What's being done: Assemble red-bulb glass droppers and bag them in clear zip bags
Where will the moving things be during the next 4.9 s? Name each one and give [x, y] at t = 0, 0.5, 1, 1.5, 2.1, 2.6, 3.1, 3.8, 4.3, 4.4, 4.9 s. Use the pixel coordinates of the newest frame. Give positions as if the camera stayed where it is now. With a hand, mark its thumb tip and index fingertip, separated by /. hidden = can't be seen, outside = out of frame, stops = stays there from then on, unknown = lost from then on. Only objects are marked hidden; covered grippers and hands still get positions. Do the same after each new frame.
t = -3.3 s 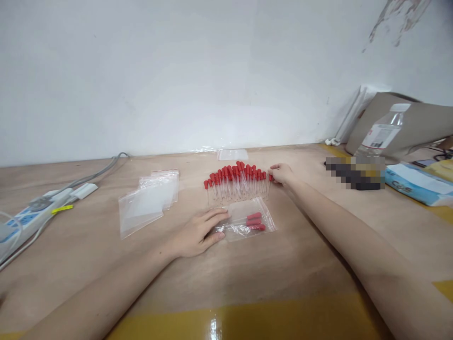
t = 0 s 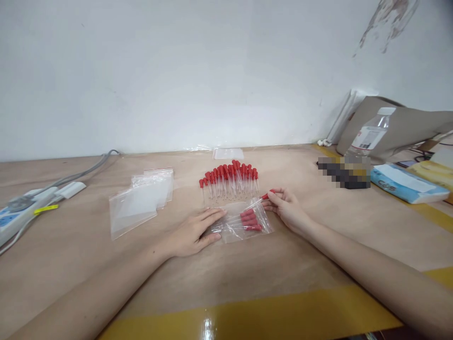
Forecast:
clear zip bag: [241, 220] [242, 221] [243, 220] [242, 219] [286, 170] [278, 178] stops
clear zip bag: [133, 212] [133, 212] [133, 212] [133, 212] [131, 209] [136, 203] [226, 221] [233, 223] stops
red-bulb glass dropper: [258, 201] [242, 210] [237, 211] [237, 211] hidden hidden hidden hidden hidden hidden hidden
red-bulb glass dropper: hidden hidden hidden hidden hidden [257, 182] [257, 182] [268, 195] [253, 210] [251, 213] [234, 224]
left hand: [219, 236]/[228, 212] [219, 236]/[228, 211] [220, 235]/[228, 212] [218, 235]/[230, 218] [167, 188]/[152, 187] [157, 197]/[150, 206] [227, 243]/[236, 220] [224, 231]/[231, 215] [227, 235]/[235, 215] [227, 236]/[235, 214] [228, 238]/[238, 218]
right hand: [265, 192]/[273, 192] [252, 208]/[258, 204] [250, 206]/[251, 207] [252, 199]/[253, 204] [293, 167]/[288, 166] [284, 183]/[300, 171] [256, 172]/[256, 171] [274, 180]/[280, 178] [262, 210]/[266, 205] [261, 217]/[263, 209] [244, 226]/[246, 225]

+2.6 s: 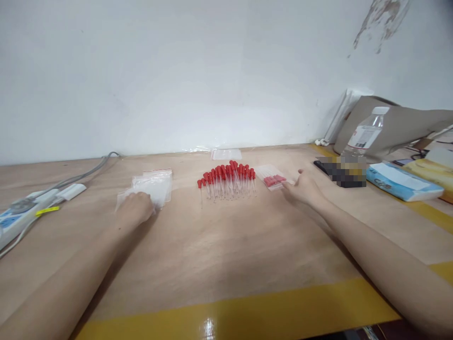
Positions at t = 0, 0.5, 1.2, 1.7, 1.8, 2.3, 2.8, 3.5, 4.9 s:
clear zip bag: [136, 204] [223, 220] [229, 221] stops
red-bulb glass dropper: [254, 182] [254, 182] [265, 194] [250, 209] [248, 212] [231, 224] [226, 215] [229, 220] [230, 222]
red-bulb glass dropper: hidden hidden hidden hidden hidden [255, 184] [255, 184] [262, 183] [231, 219]
left hand: [156, 198]/[150, 207] [224, 242]/[233, 220] [221, 231]/[229, 215] [224, 234]/[232, 214] [224, 235]/[232, 214] [226, 237]/[235, 218] [218, 225]/[221, 219] [219, 226]/[217, 225] [220, 231]/[216, 225]
right hand: [281, 182]/[297, 171] [254, 172]/[253, 171] [271, 179]/[276, 178] [259, 210]/[263, 204] [257, 216]/[260, 208] [241, 225]/[243, 225] [257, 173]/[253, 173] [267, 164]/[272, 164] [257, 188]/[256, 188]

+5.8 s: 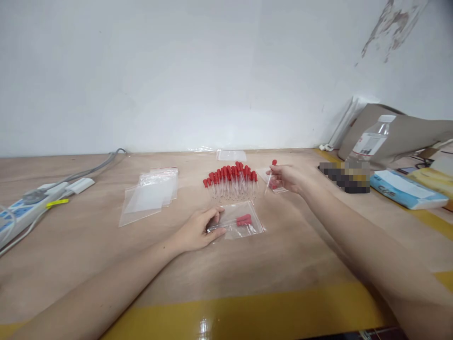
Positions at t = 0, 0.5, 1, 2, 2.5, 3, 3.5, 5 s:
red-bulb glass dropper: [270, 176] [268, 196] [255, 206] [234, 220] [235, 221] [239, 220] hidden hidden
red-bulb glass dropper: [255, 185] [255, 185] [255, 185] [255, 185] [255, 182] [277, 191] [257, 205] [242, 214]
left hand: [225, 229]/[216, 226] [225, 230]/[223, 225] [225, 231]/[220, 225] [229, 232]/[218, 228] [222, 233]/[220, 227] [229, 236]/[234, 215] stops
right hand: [270, 169]/[271, 173] [270, 192]/[275, 188] [264, 203]/[263, 199] [261, 182]/[262, 181] [251, 178]/[253, 177] [278, 182]/[278, 185] [265, 198]/[270, 194] [253, 209]/[260, 212]

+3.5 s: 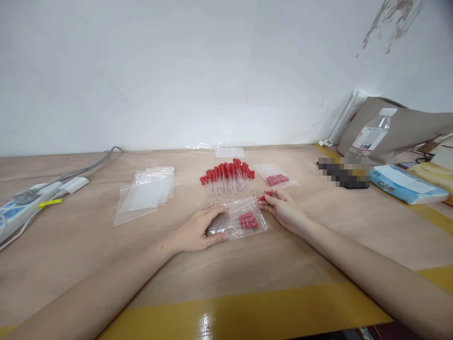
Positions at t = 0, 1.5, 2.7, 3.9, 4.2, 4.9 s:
red-bulb glass dropper: [254, 203] [239, 212] [237, 217] [236, 217] hidden hidden
red-bulb glass dropper: hidden [253, 182] [252, 181] [273, 192] [252, 203] [237, 211]
left hand: [227, 237]/[231, 212] [228, 237]/[231, 214] [225, 235]/[228, 221] [224, 233]/[230, 210] stops
right hand: [262, 195]/[267, 191] [250, 206]/[258, 210] [252, 182]/[252, 181] [269, 188]/[278, 182] [261, 195]/[263, 194] [246, 203]/[249, 205]

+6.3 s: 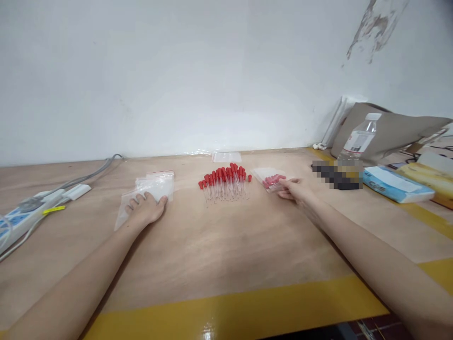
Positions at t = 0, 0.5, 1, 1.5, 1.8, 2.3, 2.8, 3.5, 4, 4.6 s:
clear zip bag: [137, 207] [150, 183] [227, 219] [229, 220] [230, 220] [227, 217] [231, 218] [234, 217] [237, 220] [237, 219]
red-bulb glass dropper: [248, 185] [248, 185] [248, 185] [264, 195] [262, 199] [246, 213] [247, 218] [238, 224] [240, 229] [240, 228]
left hand: [164, 195]/[146, 194] [157, 182]/[157, 175] [219, 242]/[230, 221] [218, 233]/[228, 217] [219, 235]/[227, 216] [222, 235]/[227, 210] [222, 237]/[228, 213] [222, 236]/[229, 216] [222, 240]/[230, 219] [222, 236]/[233, 225]
right hand: [278, 178]/[283, 180] [267, 180]/[266, 184] [247, 183]/[248, 182] [267, 185]/[270, 175] [263, 191]/[268, 183] [253, 216]/[256, 212] [253, 219]/[255, 217] [250, 214]/[255, 217] [256, 216]/[258, 204] [241, 173]/[242, 172]

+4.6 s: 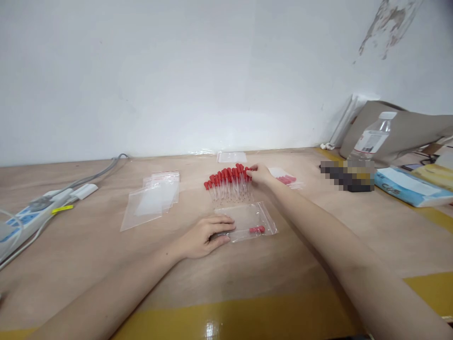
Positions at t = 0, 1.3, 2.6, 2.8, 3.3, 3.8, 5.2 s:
red-bulb glass dropper: [249, 179] [254, 222] [247, 227] stops
red-bulb glass dropper: hidden [243, 176] [245, 174] [245, 174] [277, 181] [273, 206] [245, 221]
left hand: [229, 239]/[240, 228] [229, 237]/[238, 217] stops
right hand: [247, 173]/[248, 172] [263, 222]/[264, 218] [238, 165]/[238, 168] [238, 166]/[240, 169] [283, 165]/[286, 174] [281, 193]/[283, 197] [251, 179]/[253, 177]

